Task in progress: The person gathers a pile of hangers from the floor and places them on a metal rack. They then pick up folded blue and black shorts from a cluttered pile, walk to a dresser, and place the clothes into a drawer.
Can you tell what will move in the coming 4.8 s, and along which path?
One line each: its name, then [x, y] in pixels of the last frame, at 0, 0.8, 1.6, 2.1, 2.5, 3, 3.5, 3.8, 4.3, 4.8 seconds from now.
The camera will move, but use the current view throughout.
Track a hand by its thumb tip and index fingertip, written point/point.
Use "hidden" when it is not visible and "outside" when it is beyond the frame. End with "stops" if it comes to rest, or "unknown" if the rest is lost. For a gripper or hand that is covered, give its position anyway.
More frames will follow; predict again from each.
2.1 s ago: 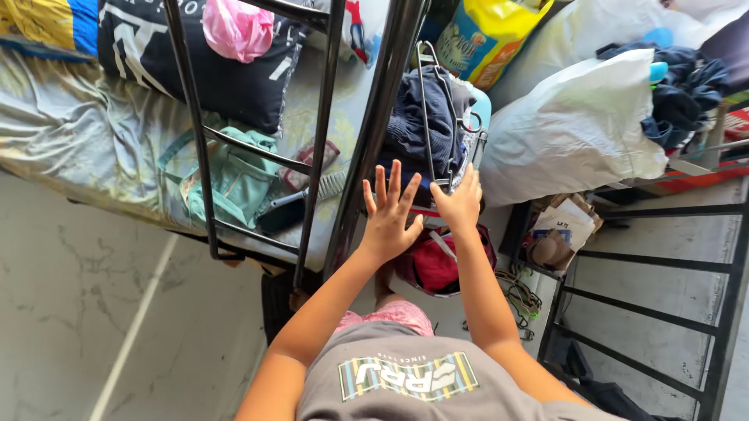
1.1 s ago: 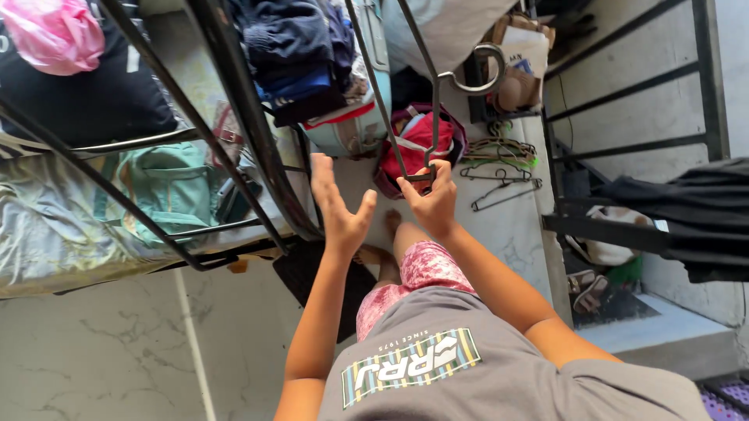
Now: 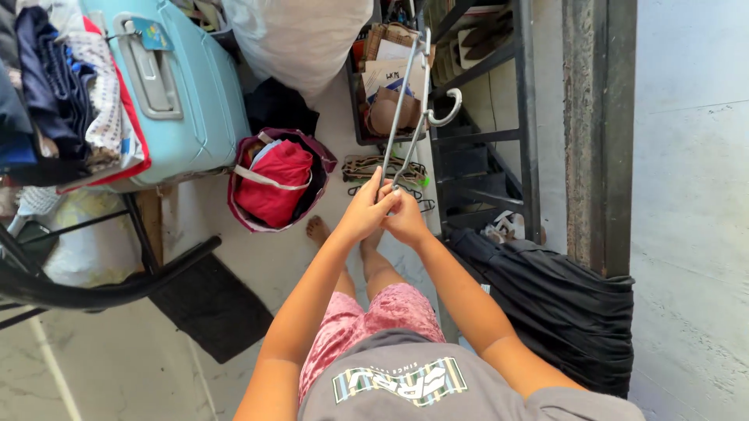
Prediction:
gray metal hanger: [410, 111] [489, 30] [484, 31] [484, 31] [484, 31] hidden hidden hidden hidden hidden
bunch of green, beige and black hangers: [384, 170] [384, 170] [384, 170] [384, 170] [384, 170] [376, 170] [369, 190] [358, 209] [358, 208] [351, 210]
black plastic hanger: [424, 207] [424, 207] [424, 207] [424, 207] [424, 207] [424, 207] [424, 207] [424, 207] [394, 220] [390, 217]
left hand: [398, 192]/[378, 165] [393, 162]/[383, 141] [368, 175]/[344, 149] [342, 215]/[315, 187] [318, 237]/[292, 216] [350, 202]/[342, 186] [365, 202]/[346, 180] [369, 213]/[340, 189] [359, 217]/[340, 206] [350, 224]/[338, 220]
right hand: [372, 216]/[380, 200] [458, 44]/[459, 56] [375, 146]/[394, 113] [370, 193]/[390, 161] [371, 211]/[383, 184] [382, 186]/[400, 160] [378, 200]/[375, 173] [376, 207]/[368, 182] [409, 221]/[411, 198] [398, 202]/[398, 199]

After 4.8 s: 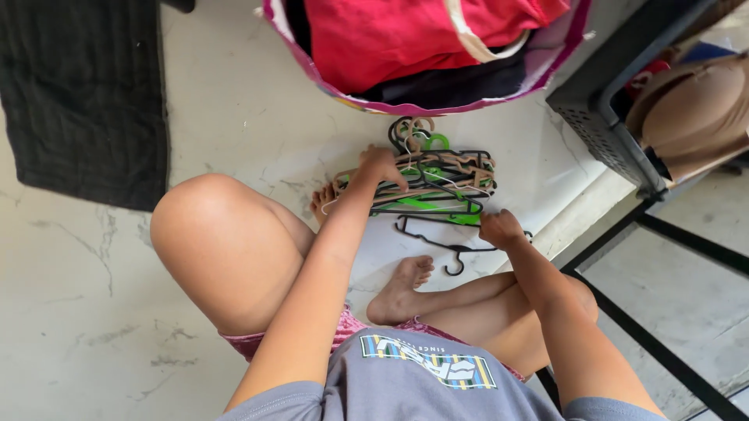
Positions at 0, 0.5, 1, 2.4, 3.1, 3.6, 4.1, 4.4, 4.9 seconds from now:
bunch of green, beige and black hangers: [424, 175] [420, 170] [418, 177] [382, 194] [312, 164] [211, 143] outside outside hidden
black plastic hanger: [456, 237] [496, 194] [473, 145] [390, 161] [365, 149] [277, 171] [86, 188] hidden hidden
black plastic hanger: [424, 205] [424, 205] hidden [394, 219] [360, 217] [319, 224] [203, 329] hidden hidden
left hand: [401, 190]/[386, 167] [400, 186]/[383, 172] [402, 192]/[387, 180] [367, 212]/[353, 198] [293, 187]/[294, 190] [224, 170]/[226, 172] outside outside unknown
right hand: [483, 229]/[487, 223] [505, 188]/[513, 185] [506, 161]/[518, 171] [411, 187]/[451, 183] [410, 178]/[424, 183] [346, 197]/[354, 192] [333, 247]/[336, 232] unknown

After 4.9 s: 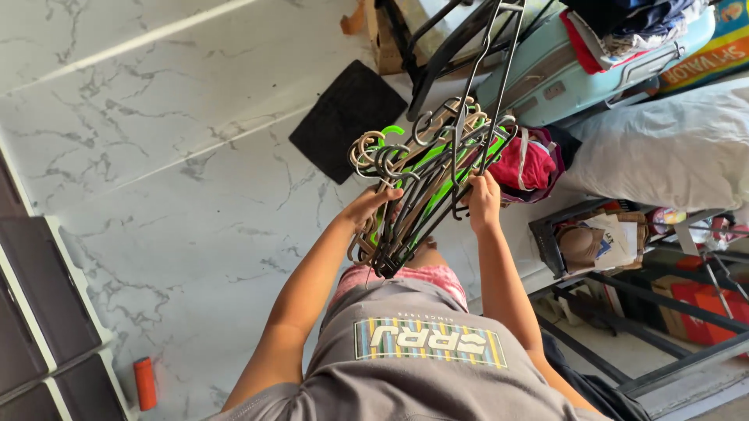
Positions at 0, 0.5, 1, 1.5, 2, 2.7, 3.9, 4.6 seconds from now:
bunch of green, beige and black hangers: [421, 181] [430, 132] [430, 30] outside outside outside outside outside
black plastic hanger: [486, 99] [473, 50] outside outside hidden hidden hidden hidden
black plastic hanger: [442, 193] [438, 152] hidden hidden hidden hidden hidden hidden
left hand: [397, 197]/[398, 208] [411, 157]/[413, 156] [430, 64]/[420, 63] [438, 27]/[422, 23] [455, 21]/[448, 16] [457, 31]/[447, 24] [452, 38]/[445, 28] [450, 42]/[452, 23]
right hand: [475, 178]/[470, 177] [472, 129]/[470, 129] [495, 63]/[506, 48] [474, 61]/[484, 41] [462, 69]/[485, 35] [466, 77]/[495, 24] [486, 62]/[512, 4] [490, 57]/outside

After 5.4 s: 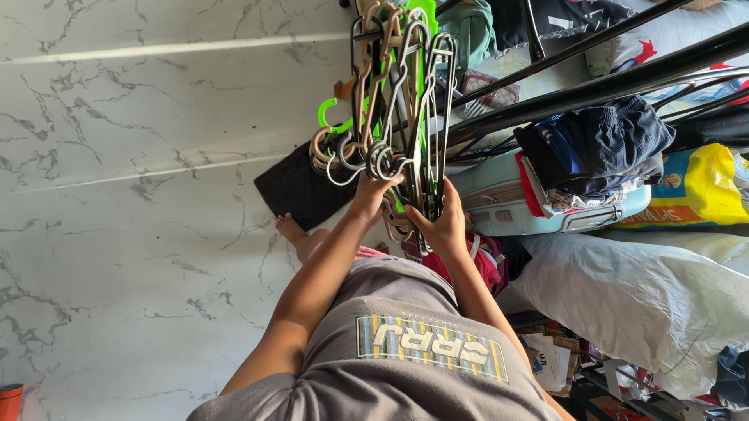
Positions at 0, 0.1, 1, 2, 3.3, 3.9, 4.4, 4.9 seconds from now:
bunch of green, beige and black hangers: [392, 111] [394, 111] [401, 112] [383, 124] [381, 119] [401, 124] [414, 122] [398, 126]
left hand: [401, 178]/[399, 167] [403, 180]/[403, 172] [404, 179]/[405, 171] [377, 177]/[389, 180] [392, 175]/[391, 167] [404, 178]/[405, 170] [405, 184]/[411, 176] [399, 177]/[402, 169]
right hand: [409, 208]/[443, 176] [409, 208]/[445, 176] [415, 202]/[458, 171] [414, 209]/[442, 162] [409, 208]/[445, 172] [409, 204]/[448, 166] [406, 210]/[440, 177] [440, 202]/[468, 178]

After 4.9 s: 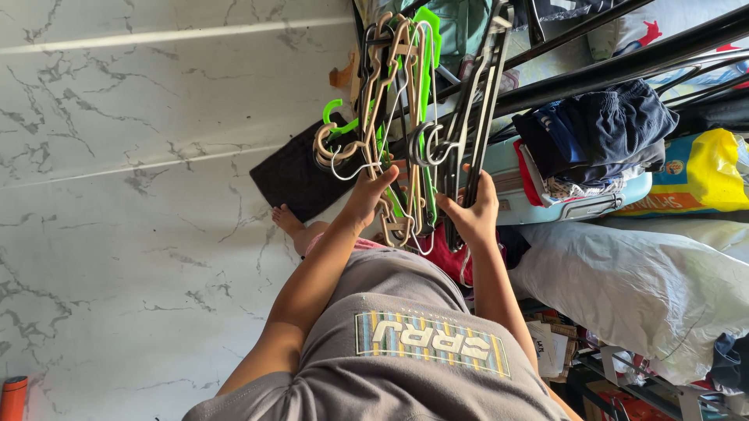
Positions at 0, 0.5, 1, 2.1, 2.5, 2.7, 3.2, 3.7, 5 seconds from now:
bunch of green, beige and black hangers: [392, 117] [409, 110] [400, 110] [427, 128] [433, 133] [436, 134] [433, 129] [437, 136] [423, 136]
left hand: [393, 170]/[396, 162] [393, 160]/[403, 156] [391, 151]/[388, 152] [417, 160]/[414, 159] [418, 160]/[426, 166] [417, 156]/[424, 166] [424, 165]/[429, 165] [430, 169]/[428, 173] [445, 193]/[446, 178]
right hand: [435, 196]/[464, 171] [405, 205]/[444, 170] [434, 202]/[451, 173] [418, 200]/[427, 168] [425, 198]/[432, 172] [436, 197]/[439, 172] [420, 201]/[436, 167] [423, 212]/[434, 175] [454, 193]/[485, 148]

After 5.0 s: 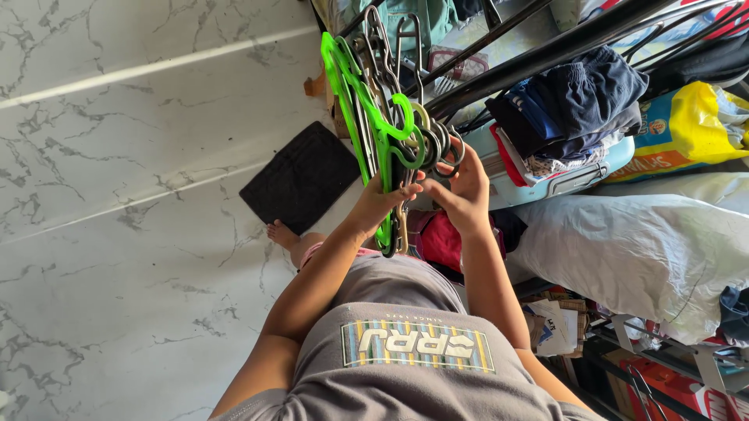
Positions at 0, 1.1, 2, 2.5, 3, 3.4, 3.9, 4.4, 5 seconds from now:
bunch of green, beige and black hangers: [386, 134] [383, 151] [452, 160] [486, 151] [475, 164] [547, 245] [602, 339] [667, 395] outside
left hand: [417, 187]/[417, 172] [412, 208]/[416, 184] [448, 210]/[453, 204] [446, 188]/[456, 187] [425, 189]/[443, 190] [494, 250]/[522, 247] [551, 341]/[572, 330] [618, 401]/[612, 384] [634, 405]/[611, 385]
right hand: [423, 187]/[449, 138] [424, 180]/[439, 140] [492, 189]/[506, 161] [496, 169]/[528, 168] [472, 169]/[503, 186] [563, 271]/[580, 267] [619, 381]/[626, 379] outside outside

